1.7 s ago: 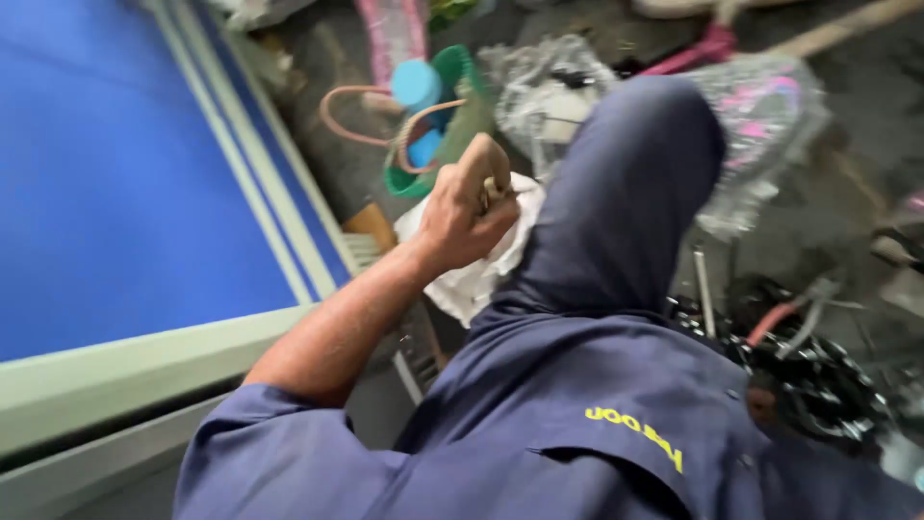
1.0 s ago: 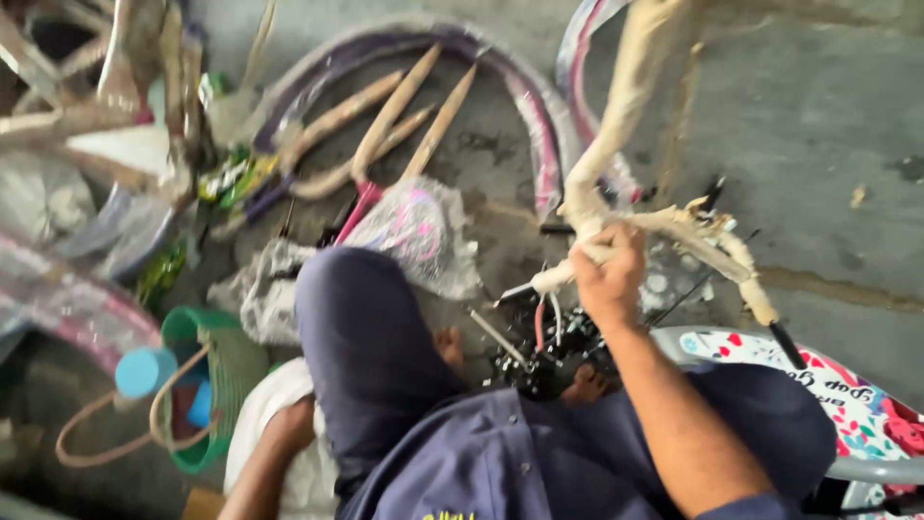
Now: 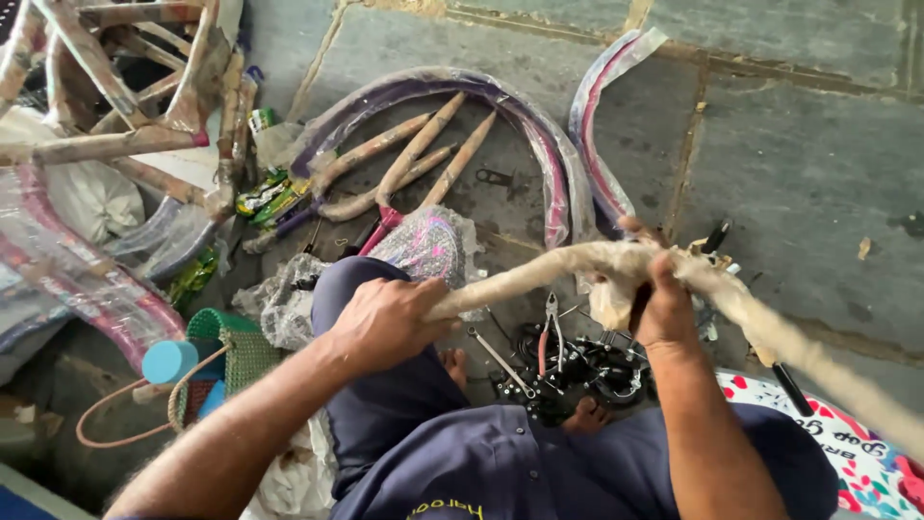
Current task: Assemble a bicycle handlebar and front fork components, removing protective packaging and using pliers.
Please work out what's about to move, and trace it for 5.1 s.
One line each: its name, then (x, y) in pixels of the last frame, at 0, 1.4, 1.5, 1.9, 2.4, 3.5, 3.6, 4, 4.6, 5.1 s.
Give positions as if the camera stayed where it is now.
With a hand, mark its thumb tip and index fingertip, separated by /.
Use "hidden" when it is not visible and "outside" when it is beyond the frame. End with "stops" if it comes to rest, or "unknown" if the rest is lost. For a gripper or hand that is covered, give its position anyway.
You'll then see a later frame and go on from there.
paper-wrapped black handlebar with stem: (625, 264) (654, 268) (663, 274) (662, 257) (701, 257) (678, 278) (683, 270) (680, 253) (662, 245) (633, 249)
left hand: (451, 324)/(430, 302) (563, 234)/(565, 221) (567, 257)/(569, 240) (601, 223)/(607, 202) (534, 242)/(527, 205) (567, 253)/(584, 228) (587, 261)/(603, 214) (408, 351)/(393, 303) (423, 367)/(430, 338) (593, 430)/(588, 325)
right hand: (661, 263)/(625, 230) (661, 270)/(650, 260) (656, 271)/(650, 258) (670, 257)/(656, 254) (700, 250)/(688, 246) (659, 274)/(660, 262) (671, 261)/(669, 258) (697, 240)/(689, 240) (681, 238)/(670, 241) (624, 240)/(652, 229)

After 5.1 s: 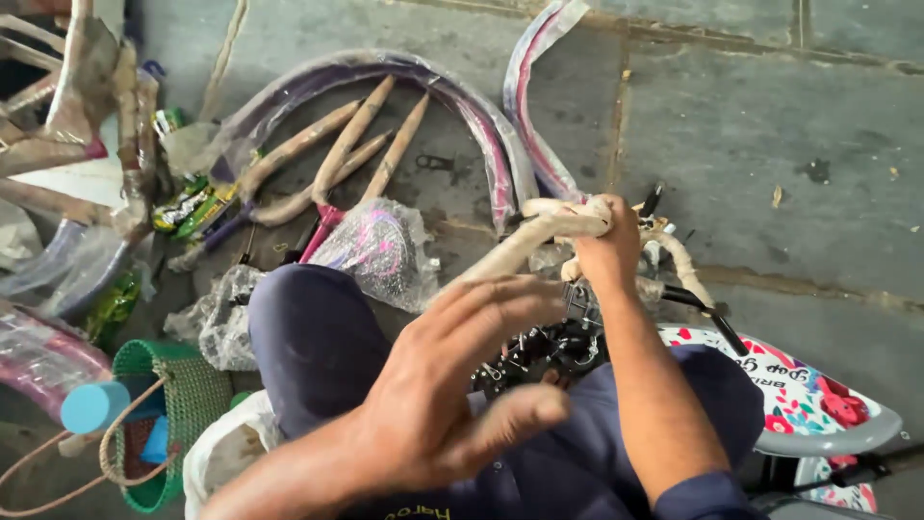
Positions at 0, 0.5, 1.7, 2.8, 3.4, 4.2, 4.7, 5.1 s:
paper-wrapped black handlebar with stem: (582, 222) (603, 214) (615, 390) (646, 354) (656, 293) (624, 312) (619, 328) (633, 277)
left hand: (562, 417)/(546, 309) (423, 278)/(396, 268) (470, 305)/(460, 283) (511, 311)/(520, 297) (579, 280)/(596, 217) (531, 257)/(514, 243) (501, 315)/(495, 293) (445, 210)/(445, 191)
right hand: (572, 215)/(597, 201) (639, 218)/(703, 157) (610, 426)/(581, 364) (628, 375)/(611, 322) (680, 297)/(617, 284) (683, 283)/(619, 284) (623, 346)/(597, 306) (701, 259)/(658, 259)

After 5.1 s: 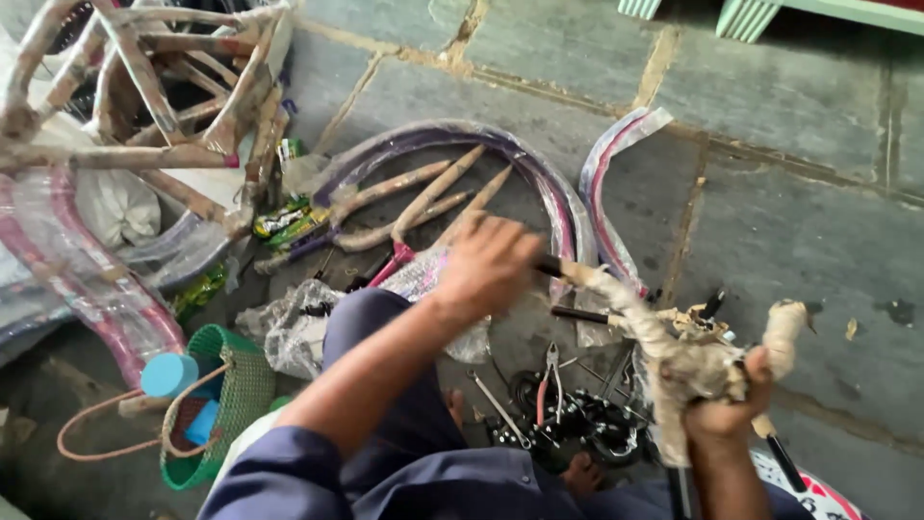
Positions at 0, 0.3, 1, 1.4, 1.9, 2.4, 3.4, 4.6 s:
paper-wrapped black handlebar with stem: (690, 364) (705, 337) (629, 355) (603, 362) (656, 330) (668, 326) (610, 303) (588, 303)
left hand: (527, 263)/(531, 246) (402, 270)/(409, 272) (379, 297)/(391, 284) (348, 319)/(350, 307) (316, 426)/(313, 432) (469, 387)/(462, 337) (577, 358)/(568, 377) (570, 364)/(545, 364)
right hand: (764, 359)/(718, 352) (786, 337)/(707, 334) (697, 332)/(639, 355) (689, 326)/(642, 338) (632, 286)/(597, 292) (709, 319)/(666, 305) (642, 329)/(639, 316) (603, 335)/(601, 321)

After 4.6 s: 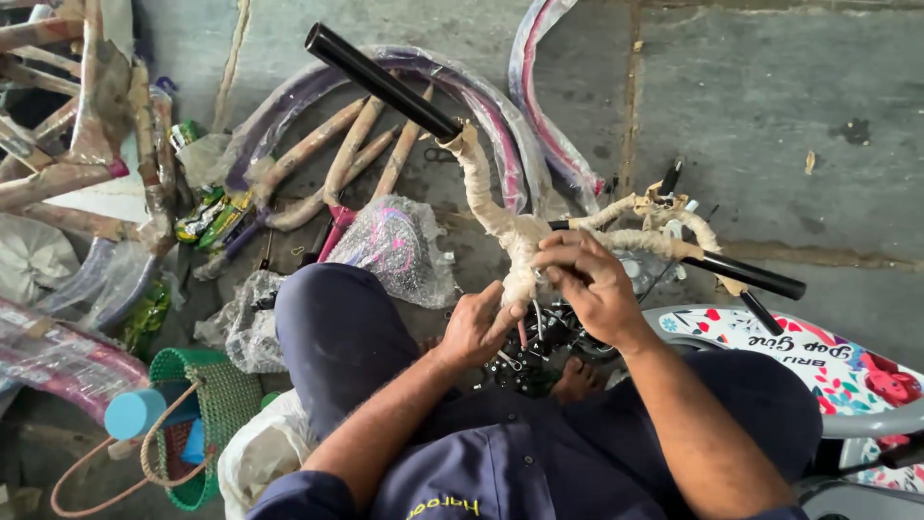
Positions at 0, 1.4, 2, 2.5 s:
left hand: (521, 306)/(499, 310) (512, 302)/(504, 292) (522, 320)/(492, 318) (526, 328)/(496, 316)
right hand: (544, 273)/(538, 259) (553, 285)/(561, 273) (547, 278)/(553, 264) (540, 305)/(530, 287)

